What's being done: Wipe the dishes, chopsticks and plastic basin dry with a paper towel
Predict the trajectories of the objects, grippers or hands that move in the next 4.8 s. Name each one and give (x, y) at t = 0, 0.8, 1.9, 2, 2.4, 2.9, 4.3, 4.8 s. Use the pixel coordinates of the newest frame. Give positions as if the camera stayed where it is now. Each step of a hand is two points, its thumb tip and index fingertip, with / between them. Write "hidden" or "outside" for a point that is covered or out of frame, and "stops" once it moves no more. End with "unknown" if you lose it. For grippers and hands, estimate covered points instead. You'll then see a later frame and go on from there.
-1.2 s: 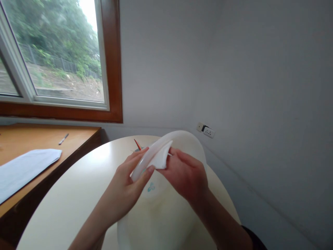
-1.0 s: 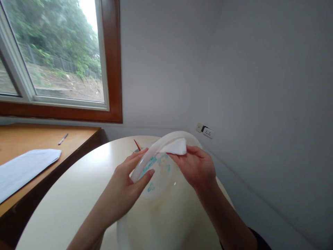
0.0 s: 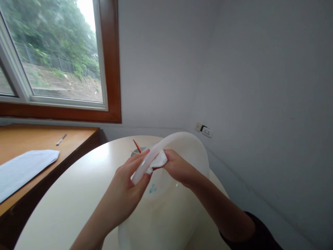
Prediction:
translucent white plastic basin: (163, 193) (163, 194) (162, 192) (162, 192) (153, 195) (145, 194) (147, 195) (153, 194)
white paper towel: (157, 161) (189, 161) (176, 217) (172, 231) (157, 245) (148, 249) hidden outside
left hand: (152, 168)/(157, 153) (145, 172)/(154, 154) (142, 168)/(150, 157) (141, 169)/(150, 157) (136, 168)/(145, 155) (130, 170)/(138, 146) (137, 170)/(146, 148) (144, 170)/(150, 146)
right hand: (148, 160)/(145, 162) (196, 163)/(190, 162) (189, 219)/(180, 223) (186, 235)/(175, 238) outside outside outside outside

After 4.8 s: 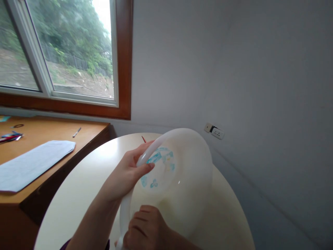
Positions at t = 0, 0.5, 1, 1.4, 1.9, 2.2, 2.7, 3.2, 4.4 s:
translucent white plastic basin: (166, 187) (170, 188) (184, 192) (188, 193) (192, 194) (197, 197) (199, 198) (195, 198) (195, 197)
white paper towel: (120, 244) (125, 237) (129, 226) (131, 220) (142, 198) (153, 185) (165, 172) (166, 174) (157, 166)
left hand: (159, 164)/(163, 142) (160, 156)/(167, 143) (146, 142)/(172, 153) (144, 141)/(170, 155) (146, 143)/(172, 158) (148, 146)/(174, 158) (164, 173)/(178, 160) (165, 175)/(177, 160) (166, 171)/(175, 157)
right hand: outside/(130, 245) (121, 234)/(132, 235) (135, 210)/(142, 221) (139, 197)/(147, 211) (150, 176)/(160, 190) (159, 167)/(170, 179) (171, 157)/(182, 169) (181, 146)/(194, 162) (169, 175)/(153, 165)

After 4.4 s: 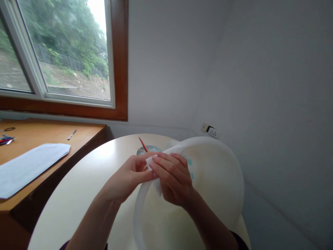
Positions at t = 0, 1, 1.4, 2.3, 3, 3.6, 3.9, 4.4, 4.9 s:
translucent white plastic basin: (190, 196) (193, 193) (196, 196) (196, 198) (192, 199) (183, 198) (176, 196) (164, 195) (161, 191)
white paper towel: (153, 167) (159, 170) (166, 165) (211, 145) (232, 164) (226, 166) (219, 161) (203, 150) (187, 140)
left hand: (162, 172)/(171, 157) (163, 188)/(170, 157) (166, 187)/(165, 171) (166, 192)/(167, 176) (163, 197)/(166, 179) (161, 186)/(161, 178) (159, 177)/(165, 159) (146, 160)/(150, 144) (138, 154)/(138, 142)
right hand: (165, 175)/(149, 165) (170, 176)/(155, 164) (176, 166)/(163, 156) (214, 147)/(214, 136) (232, 163)/(237, 153) (225, 166)/(229, 158) (218, 161)/(220, 152) (203, 151)/(203, 141) (191, 142)/(189, 132)

